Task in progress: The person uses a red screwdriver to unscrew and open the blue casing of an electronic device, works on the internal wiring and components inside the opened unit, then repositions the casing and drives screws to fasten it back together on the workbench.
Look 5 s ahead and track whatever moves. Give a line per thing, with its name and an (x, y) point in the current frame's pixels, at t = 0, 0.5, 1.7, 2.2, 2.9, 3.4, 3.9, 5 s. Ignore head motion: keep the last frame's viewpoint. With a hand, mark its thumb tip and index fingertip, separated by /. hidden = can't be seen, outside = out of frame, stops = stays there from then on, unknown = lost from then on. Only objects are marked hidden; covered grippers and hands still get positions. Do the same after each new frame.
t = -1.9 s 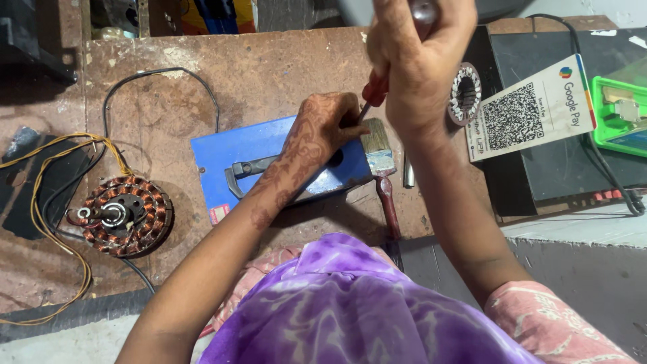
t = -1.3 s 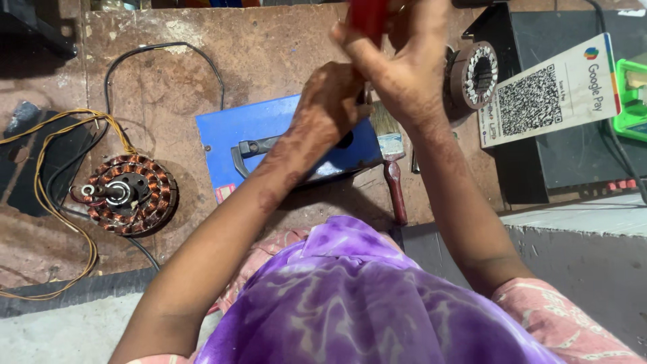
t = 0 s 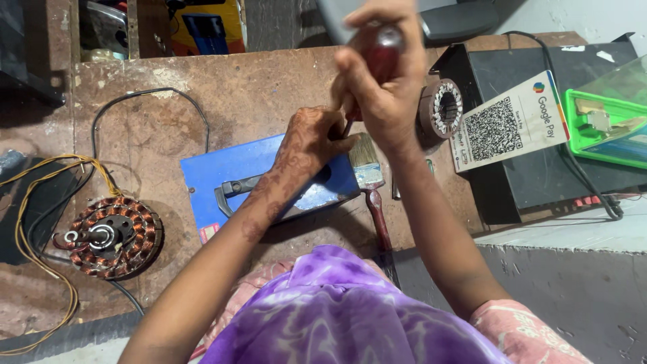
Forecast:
blue and black metal device casing: (271, 184) (270, 185) (277, 181) (277, 181) (277, 181) (270, 178) (270, 156) (285, 204)
red-handled screwdriver: (364, 86) (376, 97) (381, 124) (395, 108) (401, 115) (360, 134) stops
left hand: (355, 143)/(337, 138) (352, 152)/(337, 138) (318, 149)/(319, 119) (334, 153)/(336, 152) (300, 153)/(307, 102) (294, 236)/(293, 164) (288, 210)/(291, 136) (244, 191)/(222, 154)
right hand: (339, 47)/(355, 19) (383, 34)/(388, 34) (413, 94)/(409, 103) (438, 90)/(429, 100) (397, 83)/(421, 66) (359, 140)/(365, 106) (341, 181)/(350, 137) (344, 180)/(358, 159)

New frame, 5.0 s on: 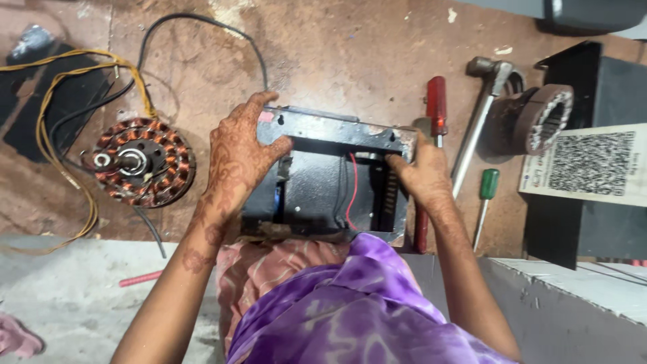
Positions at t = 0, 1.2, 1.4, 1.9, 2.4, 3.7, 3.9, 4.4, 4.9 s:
blue and black metal device casing: (329, 174) (326, 187) (327, 187) (322, 191) (317, 192) (324, 174) (326, 172) (332, 168) (339, 144)
small black switch component: hidden (278, 174) (270, 176) (274, 184) (265, 200) (288, 169) (289, 168) (289, 154) (293, 139)
left hand: (285, 143)/(272, 95) (227, 173)/(218, 142) (237, 176)/(223, 141) (269, 192)/(232, 145) (255, 191)/(217, 145) (288, 189)/(289, 148) (290, 181)/(288, 143) (296, 172)/(288, 137) (302, 155)/(296, 121)
right hand: (389, 158)/(411, 139) (272, 201)/(285, 154) (274, 209)/(290, 181) (291, 191)/(284, 169) (288, 200)/(275, 178) (304, 186)/(307, 172) (305, 187)/(306, 173) (307, 226)/(309, 202) (316, 203)/(321, 182)

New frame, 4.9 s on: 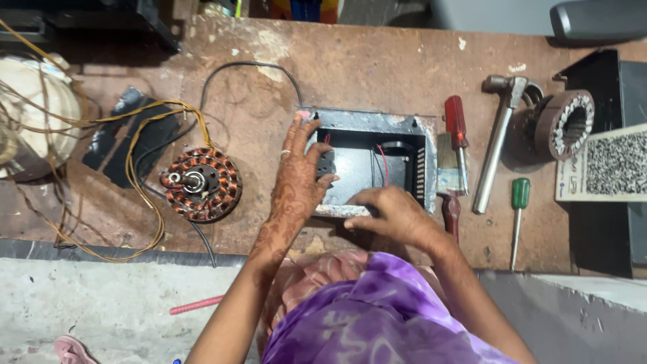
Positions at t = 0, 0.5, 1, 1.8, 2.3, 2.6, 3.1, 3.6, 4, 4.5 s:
blue and black metal device casing: (366, 164) (362, 173) (363, 173) (366, 180) (367, 178) (365, 175) (363, 176) (359, 180) (364, 173) (367, 170)
small black switch component: (326, 165) (325, 177) (330, 183) (336, 187) (332, 184) (333, 184) (333, 188) (328, 194) (332, 184) (330, 180)
left hand: (334, 179)/(327, 149) (327, 194)/(329, 161) (317, 185)/(328, 157) (331, 182)/(324, 174) (328, 180)/(325, 175) (331, 181)/(324, 174) (325, 182)/(320, 175) (312, 182)/(320, 172) (323, 176)/(328, 161) (340, 190)/(330, 150)
right hand: (349, 222)/(353, 204) (321, 183)/(328, 162) (332, 200)/(331, 182) (339, 195)/(335, 180) (334, 177)/(332, 171) (335, 177)/(337, 172) (339, 189)/(337, 180) (335, 207)/(332, 189) (331, 190)/(334, 191) (341, 174)/(338, 185)

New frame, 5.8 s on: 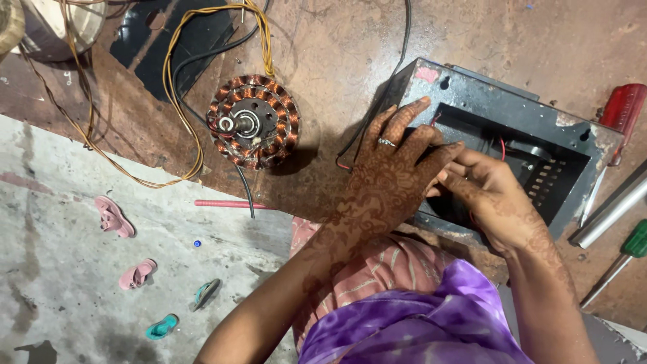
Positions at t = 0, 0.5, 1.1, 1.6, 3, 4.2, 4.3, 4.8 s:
blue and black metal device casing: (495, 157) (496, 158) (495, 157) (495, 156) (475, 163) (486, 167) stops
small black switch component: hidden hidden (430, 157) (432, 158) (416, 149) (429, 152) (429, 152) (429, 146)
thin red wire: (502, 150) (502, 150) (502, 150) (502, 150) (479, 164) (523, 198) (528, 202) (532, 209)
left hand: (444, 185)/(457, 142) (437, 174)/(490, 129) (390, 127)/(384, 88) (399, 119)/(384, 92) (408, 161)/(377, 92) (424, 164)/(433, 125) (432, 167)/(450, 145) (445, 209)/(459, 195)
right hand: (438, 175)/(431, 175) (427, 193)/(439, 139) (415, 176)/(448, 137) (433, 188)/(433, 139) (449, 214)/(446, 192) (522, 208)/(517, 166) (528, 214)/(521, 173) (560, 245)/(570, 225)

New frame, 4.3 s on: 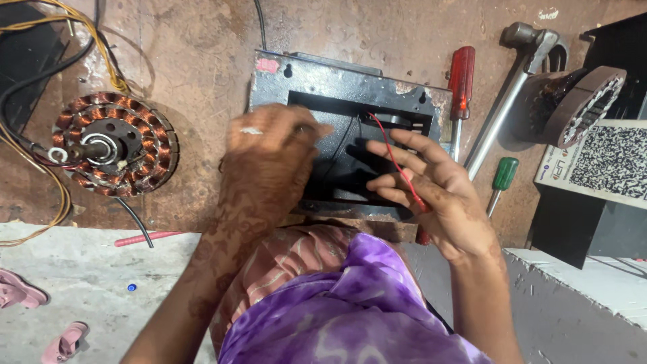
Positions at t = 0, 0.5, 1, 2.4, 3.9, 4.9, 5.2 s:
blue and black metal device casing: (346, 140) (346, 140) (346, 140) (346, 140) (342, 137) (350, 134) (370, 104)
small black switch component: (300, 137) (298, 131) (298, 131) hidden (303, 126) (317, 85) hidden
thin red wire: (395, 164) (401, 170) (372, 167) (394, 167) (363, 138) hidden hidden
left hand: (317, 150)/(326, 126) (341, 187)/(350, 171) (337, 156)/(351, 138) (335, 183)/(343, 162) (300, 133)/(276, 72) (299, 131)/(267, 67) (286, 120)/(256, 50)
right hand: (405, 174)/(395, 139) (436, 195)/(440, 175) (395, 178)/(397, 163) (440, 183)/(448, 183) (338, 199)/(348, 185) (379, 138)/(395, 107) (404, 60)/(410, 26)

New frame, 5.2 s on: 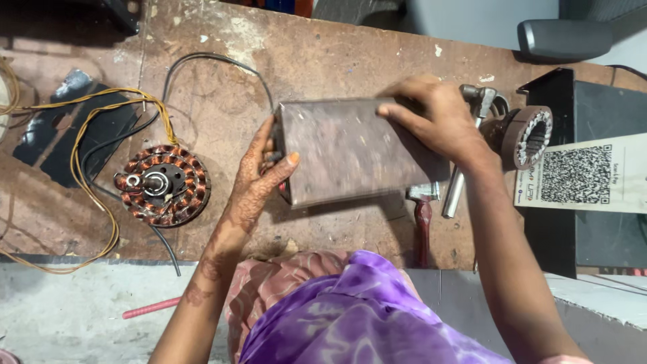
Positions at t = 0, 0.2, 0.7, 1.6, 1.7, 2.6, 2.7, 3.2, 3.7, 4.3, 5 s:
blue and black metal device casing: (359, 150) (359, 134) (360, 139) (344, 150) (339, 147) (365, 117) (367, 118) (357, 120) (366, 120) (358, 119) (356, 174)
left hand: (295, 163)/(271, 119) (295, 182)/(266, 118) (308, 192)/(270, 116) (343, 182)/(323, 83) (339, 179)/(318, 84) (322, 98)/(343, 44) (337, 88)/(340, 28) (406, 159)/(394, 63) (402, 156)/(381, 66) (308, 145)/(307, 89) (317, 85)/(309, 104)
right hand: (380, 116)/(382, 95) (417, 93)/(423, 58) (476, 139)/(432, 125) (433, 136)/(408, 136) (435, 136)/(411, 129) (405, 124)/(437, 84) (404, 127)/(437, 85) (406, 137)/(438, 98) (398, 162)/(449, 114) (345, 216)/(389, 165) (416, 95)/(412, 73)

